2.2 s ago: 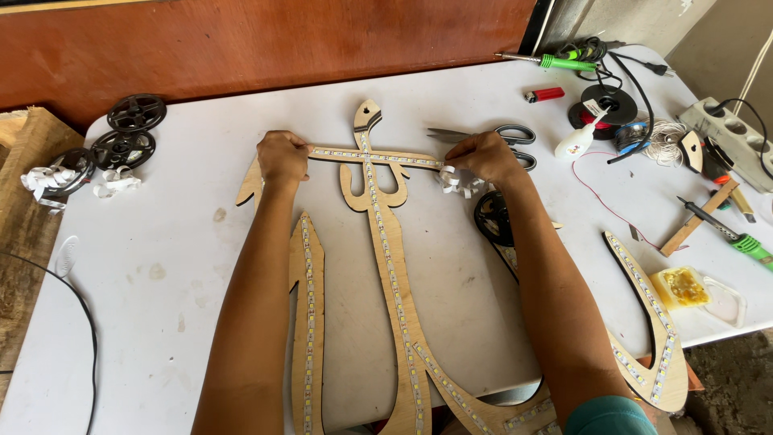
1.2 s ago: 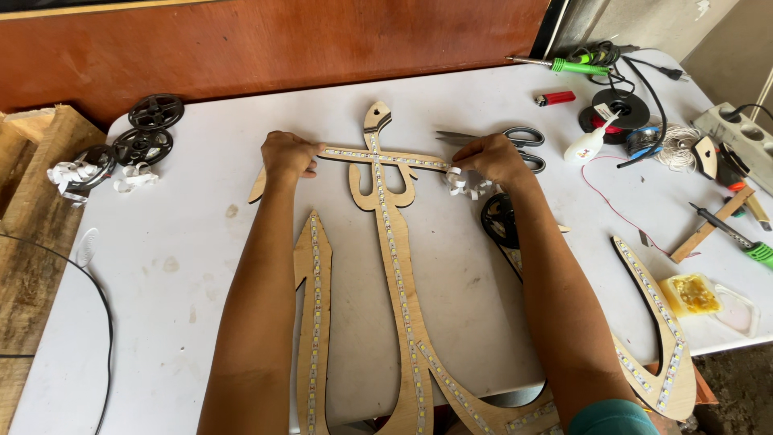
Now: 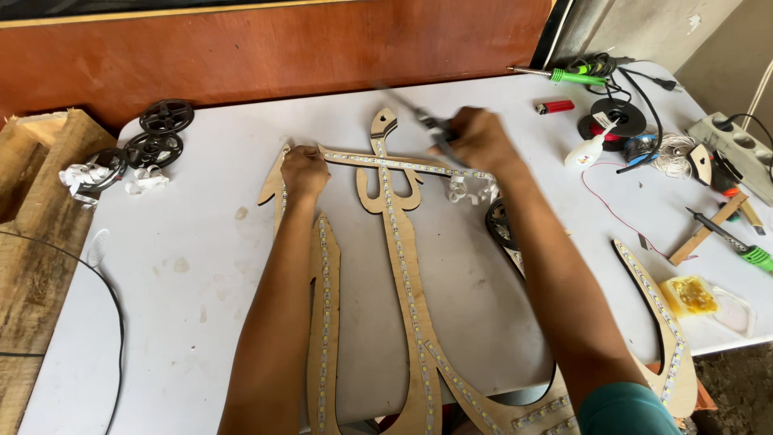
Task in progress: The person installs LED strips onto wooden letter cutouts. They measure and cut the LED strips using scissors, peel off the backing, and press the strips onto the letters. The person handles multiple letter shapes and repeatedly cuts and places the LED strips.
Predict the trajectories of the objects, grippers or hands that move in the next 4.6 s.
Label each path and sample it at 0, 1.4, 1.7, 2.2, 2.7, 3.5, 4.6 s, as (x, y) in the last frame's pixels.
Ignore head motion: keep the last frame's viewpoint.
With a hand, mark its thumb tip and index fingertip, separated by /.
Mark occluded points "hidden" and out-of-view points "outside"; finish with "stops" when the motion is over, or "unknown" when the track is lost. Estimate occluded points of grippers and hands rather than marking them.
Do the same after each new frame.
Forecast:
black-handled scissors: (435, 127) (437, 74) (416, 119) (418, 150) (495, 189) (490, 242) (492, 245)
white LED strip: (389, 163) (408, 128) (397, 140) (393, 130) (449, 166) (454, 206) (454, 208)
left hand: (320, 159)/(321, 156) (325, 128)/(325, 154) (397, 95)/(410, 112) (392, 109)/(402, 100) (447, 161)/(451, 172) (453, 203)/(456, 208) (453, 208)/(456, 213)
right hand: (434, 149)/(449, 141) (405, 119)/(427, 98) (396, 160)/(416, 133) (409, 188)/(422, 166) (489, 208)/(497, 231) (493, 261)/(505, 282) (491, 264)/(507, 287)

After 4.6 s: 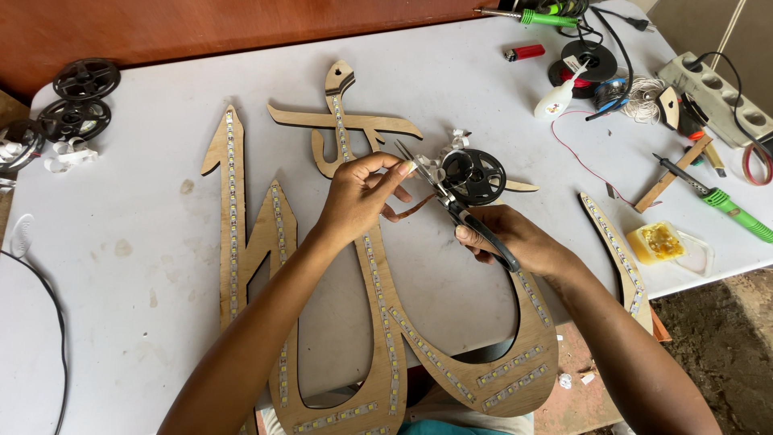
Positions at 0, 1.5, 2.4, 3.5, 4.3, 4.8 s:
black-handled scissors: (453, 205) (469, 95) stops
white LED strip: (409, 168) (365, 136) (330, 96) (382, 135) (384, 136) (388, 138)
left hand: (408, 168)/(412, 173) (352, 145)/(348, 112) (306, 159)/(284, 136) (283, 152)/(261, 124) (287, 160)/(273, 132) (288, 160)/(266, 129)
right hand: (452, 227)/(469, 248) (409, 86)/(410, 74) (331, 93)/(325, 91) (283, 113)/(288, 112) stops

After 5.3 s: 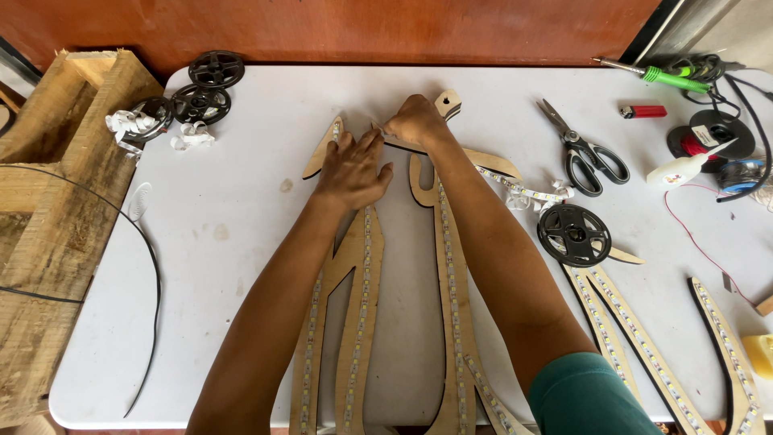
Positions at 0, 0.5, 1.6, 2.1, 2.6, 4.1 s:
white LED strip: (487, 173) (418, 144) (447, 151) (450, 153) (458, 156) (491, 164)
left hand: (389, 168)/(381, 142) (379, 165)/(385, 134) (396, 172)/(405, 139) (414, 170)/(406, 142) (440, 171)/(442, 153) (486, 185)/(482, 162)
right hand: (393, 133)/(395, 132) (397, 137)/(410, 136) (484, 167)/(496, 167) (482, 169)/(496, 165) (484, 169)/(498, 165) (534, 181)/(535, 173)

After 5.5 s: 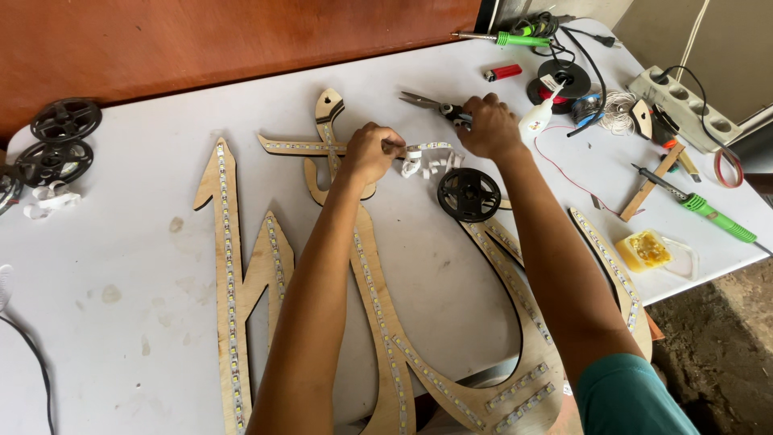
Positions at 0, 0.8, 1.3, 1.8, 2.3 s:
black-handled scissors: (452, 111) (459, 114) (432, 190) (425, 189) (424, 187)
right hand: (461, 130)/(465, 112) (474, 136)/(483, 128) (424, 190)/(439, 230) (410, 192)/(425, 225) (408, 194)/(422, 224)

